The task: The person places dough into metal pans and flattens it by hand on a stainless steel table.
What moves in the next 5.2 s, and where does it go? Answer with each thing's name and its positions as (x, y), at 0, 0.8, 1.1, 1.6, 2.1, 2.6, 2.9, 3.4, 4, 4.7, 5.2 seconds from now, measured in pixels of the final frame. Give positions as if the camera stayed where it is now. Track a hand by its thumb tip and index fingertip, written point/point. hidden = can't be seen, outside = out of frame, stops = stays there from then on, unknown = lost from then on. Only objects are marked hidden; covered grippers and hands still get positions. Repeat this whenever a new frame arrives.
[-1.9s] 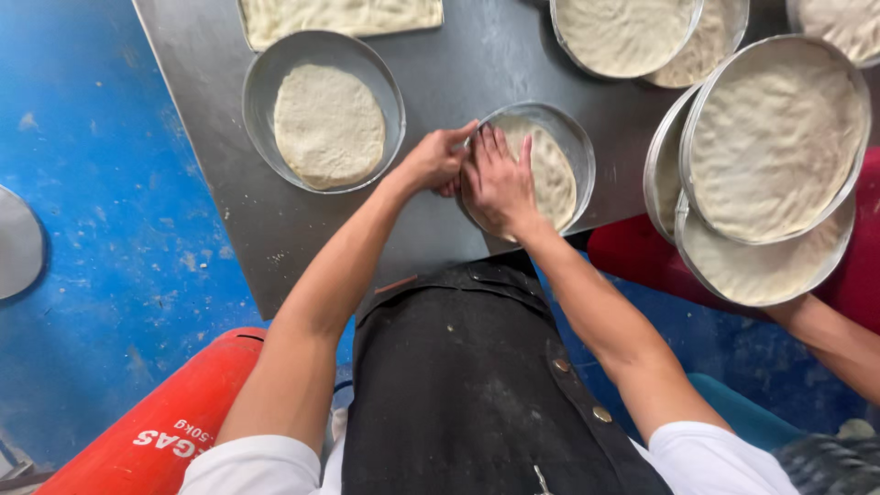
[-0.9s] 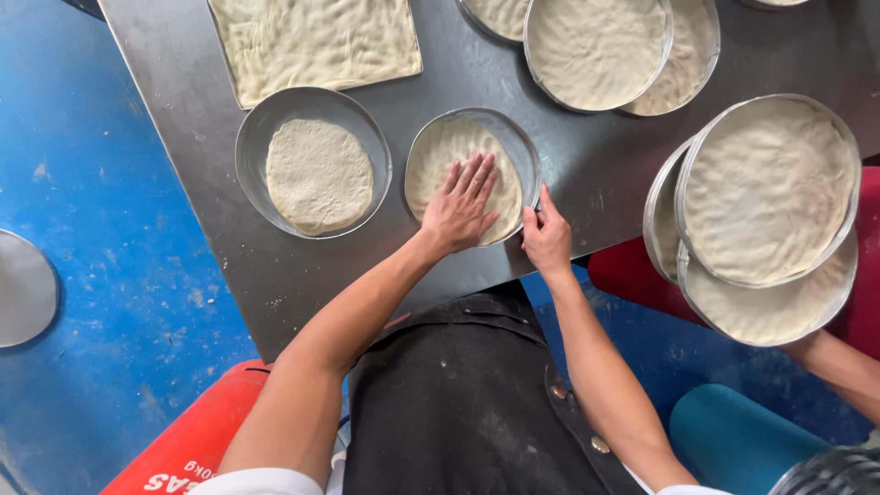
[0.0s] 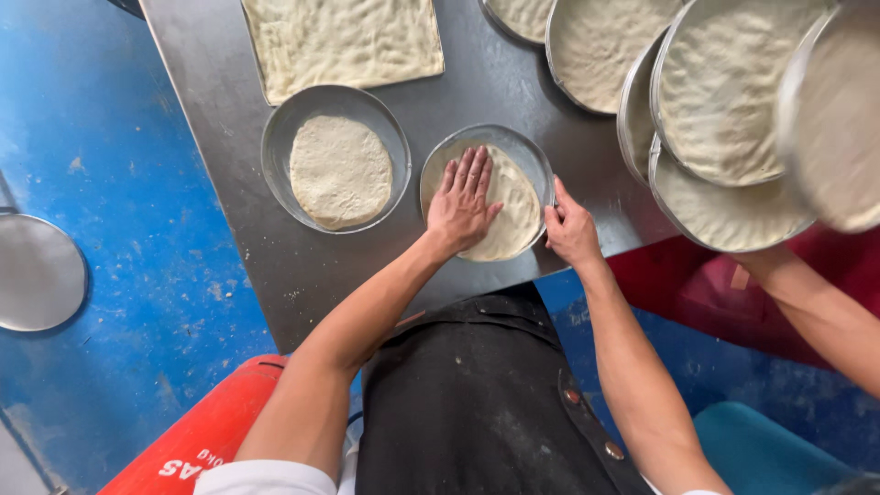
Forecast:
round metal pan with flattened dough: (487, 193) (483, 190) (495, 205) (513, 189) (518, 182) (519, 220) (520, 217) (518, 209) (538, 201) (511, 202) (503, 219)
left hand: (502, 205)/(488, 158) (529, 206)/(514, 163) (478, 167)/(464, 134) (446, 181)/(455, 158) (455, 188)/(457, 167) (460, 196)/(468, 177) (462, 195)/(471, 179) (454, 203)/(446, 167) (484, 242)/(461, 199) (585, 268)/(590, 246) (439, 139)/(428, 123)
right hand: (546, 212)/(553, 179) (545, 208)/(551, 177) (562, 199)/(567, 170) (456, 226)/(465, 185) (470, 178)/(480, 142) (476, 204)/(491, 170) (467, 216)/(478, 179) (476, 191)/(488, 161) (512, 210)/(535, 182) (507, 201)/(531, 164) (487, 225)/(486, 190)

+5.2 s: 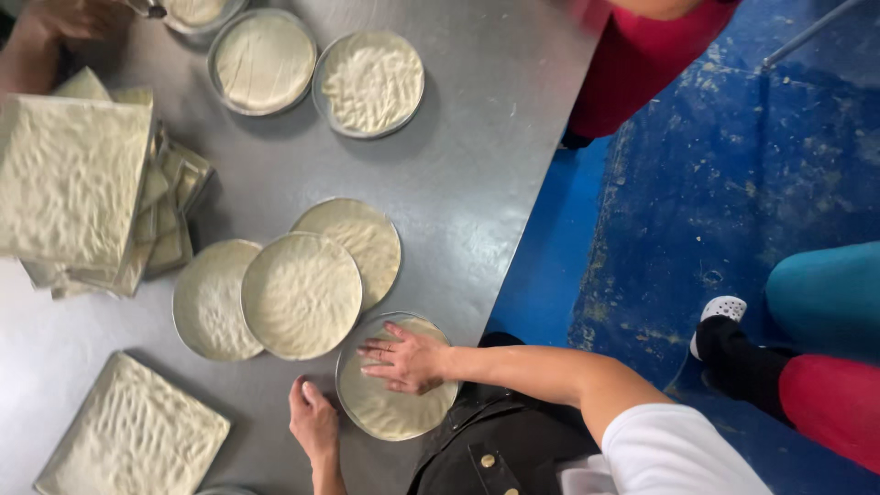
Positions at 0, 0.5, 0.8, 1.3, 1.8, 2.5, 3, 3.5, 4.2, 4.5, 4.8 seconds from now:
round metal pan with flattened dough: (397, 375) (386, 357) (393, 378) (394, 380) (395, 367) (391, 359) (372, 342) (368, 328) (369, 334) (368, 340) (372, 352)
round metal pan with flattened dough: (301, 296) (301, 296) (298, 287) (338, 196) stops
round metal pan with flattened dough: (224, 300) (196, 283) (229, 277) (276, 210) stops
left hand: (303, 389)/(294, 382) (203, 342)/(198, 335) (248, 328)/(244, 324) (299, 279)/(301, 269) (346, 403)/(332, 384) (346, 389)/(334, 365) (328, 346)/(320, 327) (405, 323)/(369, 304) (402, 306)/(374, 285) (414, 328)/(391, 298) (416, 319)/(392, 297)
right hand: (390, 394)/(365, 375) (379, 356)/(358, 328) (382, 375)/(364, 347) (379, 380)/(358, 354) (375, 378)/(350, 355) (393, 348)/(385, 315) (374, 314)/(362, 290) (415, 307)/(409, 286) (412, 310)/(408, 289) (421, 312)/(412, 292) (414, 322)/(408, 308)

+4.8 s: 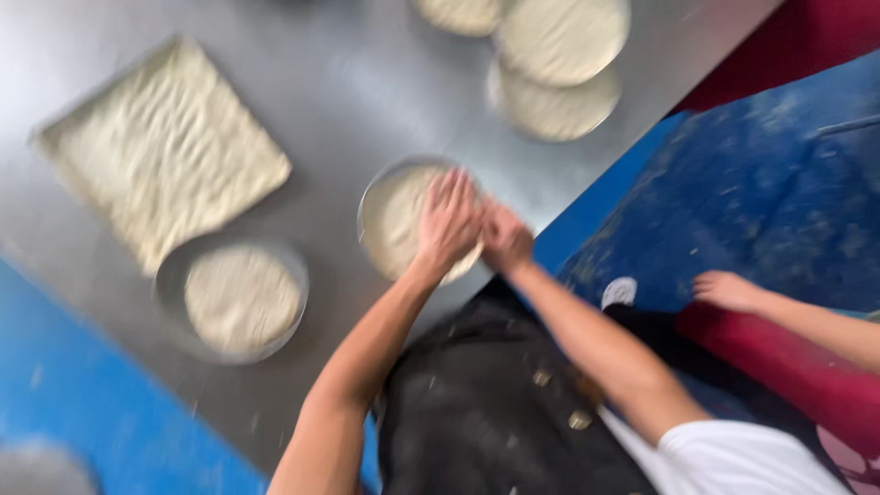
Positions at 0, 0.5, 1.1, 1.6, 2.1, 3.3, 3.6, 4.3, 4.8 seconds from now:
round metal pan with flattened dough: (421, 220) (429, 220) (433, 217) (453, 227) (449, 212) (450, 212) (437, 203) (383, 239) (374, 245)
left hand: (478, 212)/(465, 180) (481, 195)/(452, 166) (387, 205)/(369, 187) (390, 227)/(394, 206) (390, 219)/(395, 208) (389, 210)/(392, 194) (382, 225)/(378, 220) (398, 241)/(369, 204) (403, 231)/(374, 198)
right hand: (483, 214)/(482, 198) (486, 211)/(489, 191) (494, 215)/(494, 192) (413, 235)/(410, 198) (401, 235)/(395, 204) (401, 223)/(399, 192) (422, 200)/(426, 163) (445, 216)/(443, 199) (440, 211)/(438, 197)

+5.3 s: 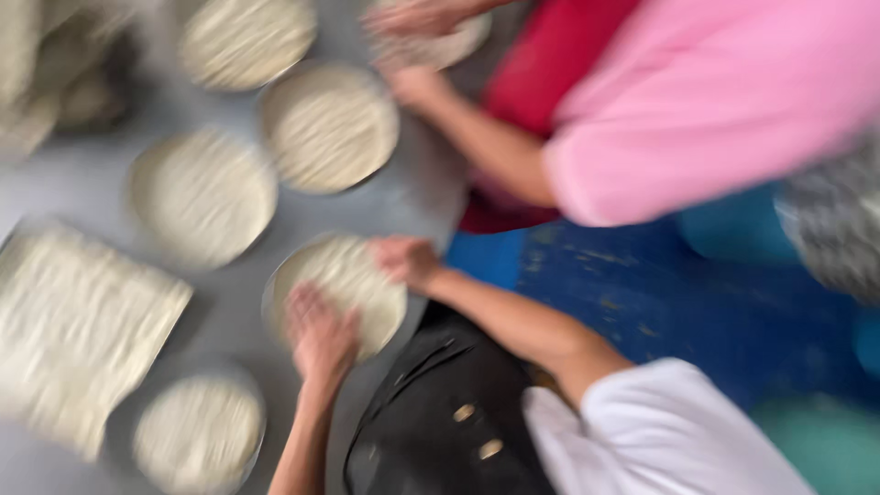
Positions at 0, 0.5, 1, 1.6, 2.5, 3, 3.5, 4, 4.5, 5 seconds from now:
round metal pan with flattened dough: (337, 298) (336, 306) (337, 309) (339, 315) (344, 309) (339, 308) (345, 325) stops
left hand: (350, 310)/(304, 286) (357, 302)/(319, 279) (352, 290)/(320, 269) (369, 318)/(327, 294) (370, 287)/(339, 262) (387, 300)/(354, 273) (346, 293)/(298, 290) (362, 305)/(326, 286) (378, 299)/(341, 276) (368, 297)/(328, 279)
right hand: (379, 271)/(374, 261) (379, 262)/(374, 249) (384, 268)/(377, 255) (383, 267)/(376, 254) (384, 263)/(377, 250) (383, 266)/(376, 254) (390, 274)/(384, 256) (396, 288)/(388, 273) stops

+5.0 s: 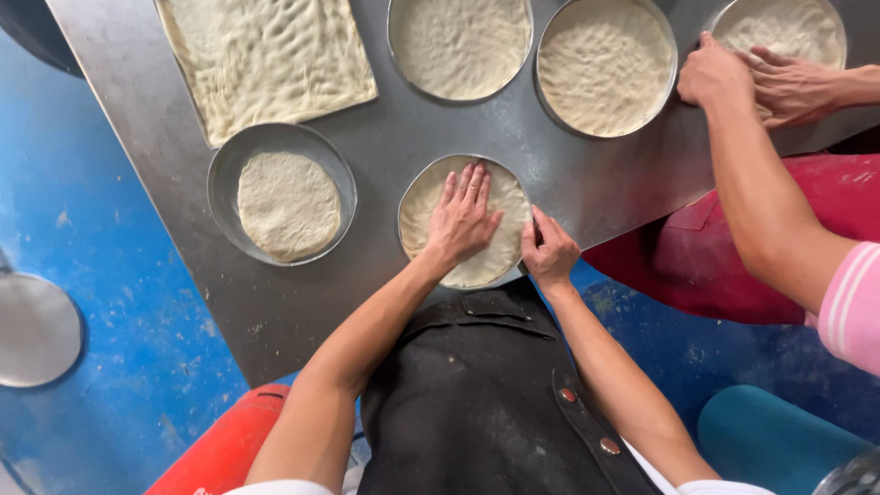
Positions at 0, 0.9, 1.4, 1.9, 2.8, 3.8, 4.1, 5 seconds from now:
round metal pan with flattened dough: (465, 221) (459, 220) (460, 229) (446, 236) (460, 223) (454, 224) (467, 223) (587, 33)
round metal pan: (282, 194) (282, 194) (282, 194) (282, 194) (282, 194) (282, 194) (275, 195) (362, 207)
floury round piece of dough: (289, 205) (289, 205) (289, 205) (289, 205) (289, 205) (289, 205) (282, 206) (363, 216)
left hand: (504, 212)/(486, 170) (504, 219)/(485, 173) (508, 216)/(489, 170) (457, 213)/(408, 188) (487, 219)/(469, 177) (450, 204)/(433, 171) (366, 205)/(361, 189) (290, 207)/(287, 193)
right hand: (528, 224)/(533, 208) (525, 219)/(529, 202) (533, 220)/(537, 203) (531, 223)/(533, 206) (524, 224)/(531, 209) (527, 224)/(533, 210) (533, 218)/(539, 210) (651, 70)/(634, 73)

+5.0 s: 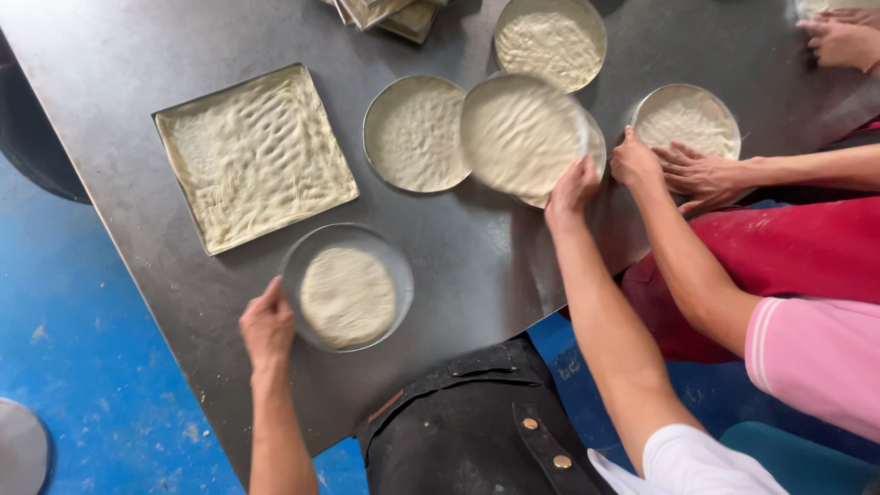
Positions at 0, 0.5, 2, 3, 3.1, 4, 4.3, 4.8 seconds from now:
round metal pan with flattened dough: (524, 135) hidden (497, 170) stops
round metal pan: (346, 287) (447, 254) (454, 275) (462, 259) (461, 260) (465, 260) (465, 257) (464, 239)
floury round piece of dough: (348, 296) (451, 261) (449, 298) (454, 263) (452, 265) (454, 262) (455, 258) (454, 247)
left hand: (278, 294)/(276, 280) (410, 303)/(372, 275) (446, 311)/(430, 266) (405, 253)/(408, 244) (404, 254)/(409, 244) (410, 253)/(413, 242) (411, 255)/(414, 245) (416, 266)/(400, 229)
right hand: (582, 155)/(569, 157) (446, 260)/(454, 219) (466, 300)/(464, 285) (429, 320)/(426, 280) (423, 323)/(418, 283) (424, 272)/(431, 233) (420, 287)/(422, 252) (429, 258)/(435, 222)

